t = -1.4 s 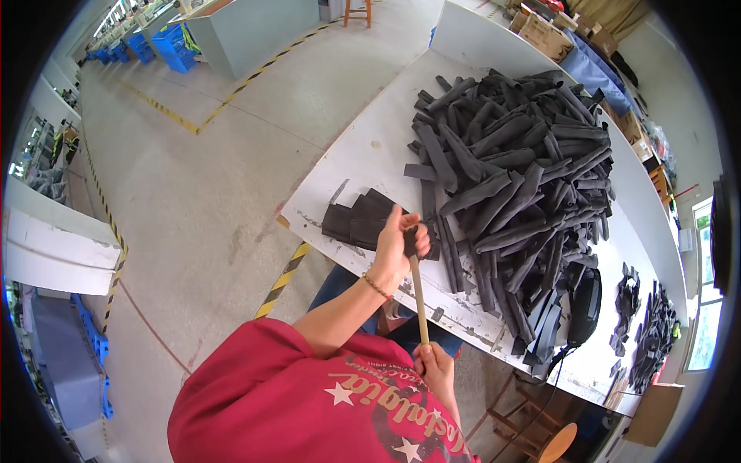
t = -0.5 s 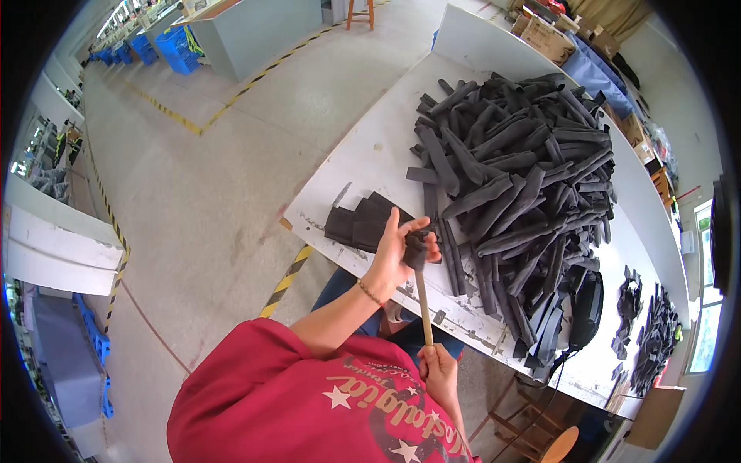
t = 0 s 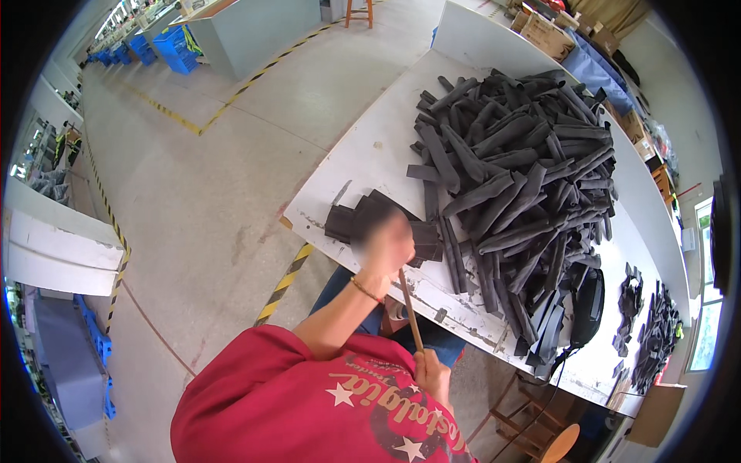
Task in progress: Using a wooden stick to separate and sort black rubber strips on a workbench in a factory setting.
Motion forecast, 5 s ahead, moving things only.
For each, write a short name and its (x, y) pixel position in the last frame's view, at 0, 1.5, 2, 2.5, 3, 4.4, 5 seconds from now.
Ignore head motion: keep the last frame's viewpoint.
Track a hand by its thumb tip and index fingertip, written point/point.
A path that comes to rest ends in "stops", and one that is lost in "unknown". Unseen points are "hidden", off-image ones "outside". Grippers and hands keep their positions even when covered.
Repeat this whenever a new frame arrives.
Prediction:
wooden stick: (411, 310) (475, 273) (484, 221) (486, 230) (538, 204) (431, 256) (412, 288)
black rubber strip: (396, 241) (414, 281) (438, 294) (440, 298) (471, 273) hidden hidden
black rubber strip: hidden hidden (396, 234) (396, 234) (396, 234) (432, 252) (402, 245)
left hand: (398, 212)/(397, 228) (382, 175)/(387, 186) (452, 263)/(451, 266) (429, 215)/(433, 222) (455, 288)/(457, 299) (434, 241)/(431, 224) (407, 213)/(412, 219)
right hand: (421, 357)/(421, 359) (438, 316)/(443, 312) (459, 278)/(465, 277) (458, 285)/(459, 285) (508, 248)/(504, 255) (448, 297)/(443, 285) (414, 307)/(410, 308)

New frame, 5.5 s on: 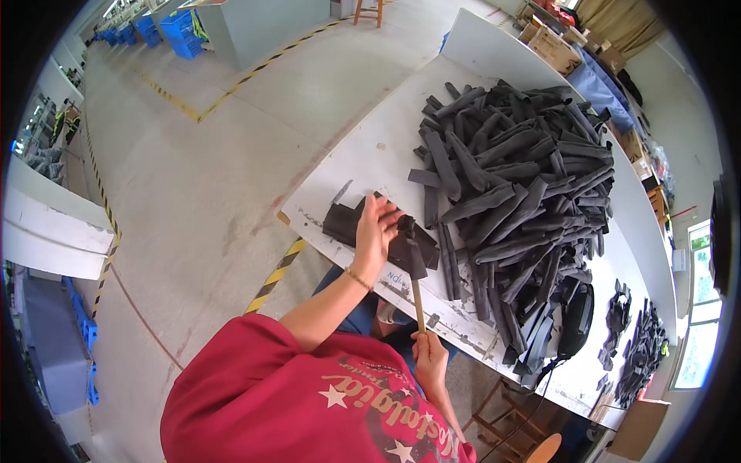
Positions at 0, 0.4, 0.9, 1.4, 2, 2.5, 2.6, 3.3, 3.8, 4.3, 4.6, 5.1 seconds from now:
wooden stick: (417, 296) (403, 304) (410, 305) (420, 305) (423, 308) (425, 302) (424, 303) (411, 305) (418, 318) (418, 290) (415, 272) (437, 253)
black rubber strip: (411, 245) (394, 240) (407, 245) (415, 248) (412, 246) (410, 250) (411, 251) (406, 240) (417, 246) (419, 238) (426, 246) (428, 249)
left hand: (373, 196)/(392, 204) (392, 217)/(400, 234) (404, 219)/(411, 239) (412, 223)/(435, 237) (406, 213)/(423, 227) (416, 253)/(415, 245) (416, 252)/(417, 244) (406, 219)/(418, 233) (429, 236)/(427, 240) (414, 209)/(423, 227) (417, 228)/(429, 237) (422, 232)/(425, 233)
right hand: (421, 335)/(414, 339) (411, 347)/(405, 351) (415, 346)/(409, 350) (425, 350)/(414, 359) (431, 354)/(425, 359) (433, 348)/(430, 350) (431, 349)/(429, 349) (420, 349)/(417, 351) (420, 372)/(417, 373) (422, 314)/(417, 309) (419, 288)/(419, 284) (427, 269)/(432, 267)

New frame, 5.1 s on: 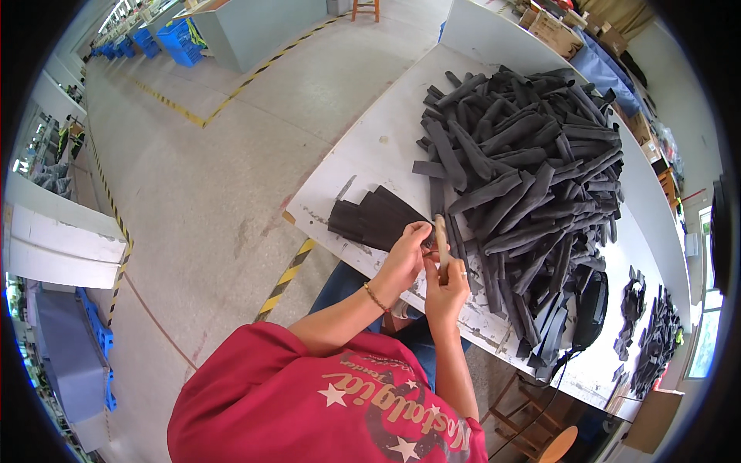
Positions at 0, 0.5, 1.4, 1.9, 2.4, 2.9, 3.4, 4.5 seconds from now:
wooden stick: (442, 245) (440, 238) (498, 252) (456, 249) (492, 244) (535, 244) (527, 241) (511, 250)
black rubber strip: (430, 242) (427, 239) (430, 268) (438, 265) (456, 274) (473, 275) (481, 260) (460, 264)
left hand: (426, 225)/(430, 225) (434, 234)/(432, 230) (433, 256)/(436, 264) (441, 255)/(441, 262) (458, 269)/(452, 285) (436, 313)/(427, 326) (467, 286)/(463, 280) (462, 244)/(460, 237)
right hand: (433, 262)/(438, 261) (435, 255)/(441, 252) (484, 253)/(481, 254) (451, 266)/(454, 272) (468, 255)/(468, 260) (528, 233)/(522, 233) (520, 234)/(509, 232) (499, 241)/(490, 246)

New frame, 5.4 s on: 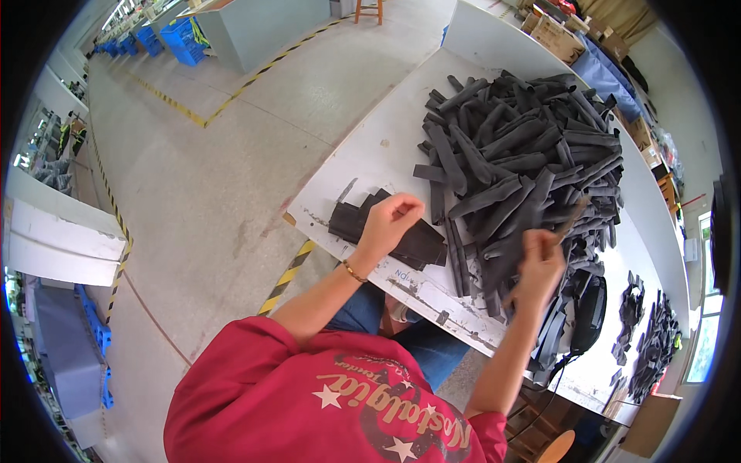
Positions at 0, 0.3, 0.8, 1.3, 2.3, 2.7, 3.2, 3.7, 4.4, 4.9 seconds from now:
wooden stick: (553, 243) (534, 246) (467, 277) (460, 275) (412, 240) (409, 280) (417, 296) (416, 302) (415, 304) (417, 311)
black rubber strip: (509, 257) (520, 264) (536, 274) stops
black rubber strip: (408, 237) (408, 237) (438, 247) (436, 251) (397, 246) (385, 257) (397, 248) (386, 255) (385, 247) (401, 249)
left hand: (424, 213)/(424, 212) (437, 244)/(437, 239) (437, 237)/(436, 236) (445, 252)/(444, 250) (411, 227)/(421, 230) (415, 219)/(420, 226) (371, 215)/(379, 217) (412, 222)/(421, 241) (390, 202)/(406, 208) (420, 233)/(425, 241)
right hand: (529, 236)/(529, 241) (533, 269)/(536, 265) (480, 296)/(483, 289) (468, 289)/(470, 281) (417, 285)/(417, 275) (409, 307)/(403, 307) (418, 325)/(411, 321) (418, 337)/(411, 337) (427, 353)/(423, 354) (422, 353)/(417, 353)

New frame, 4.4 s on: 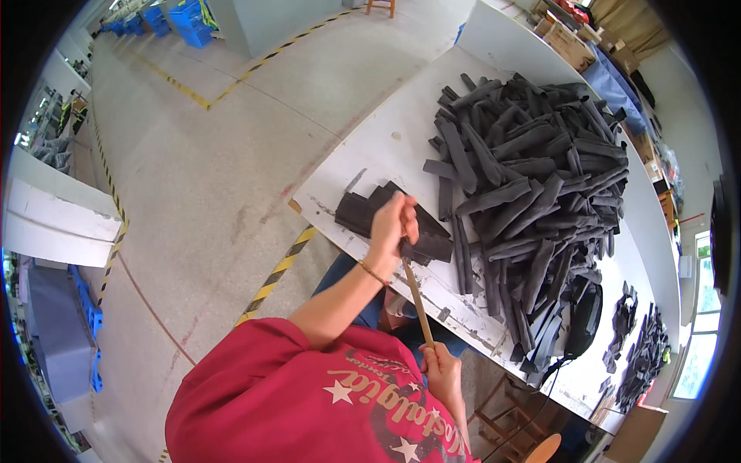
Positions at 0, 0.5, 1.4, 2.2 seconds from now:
black rubber strip: (405, 241) (420, 244) (422, 255) (415, 233)
left hand: (398, 195)/(412, 203) (425, 228)/(430, 236) (437, 246)/(441, 234) (416, 213)/(419, 211)

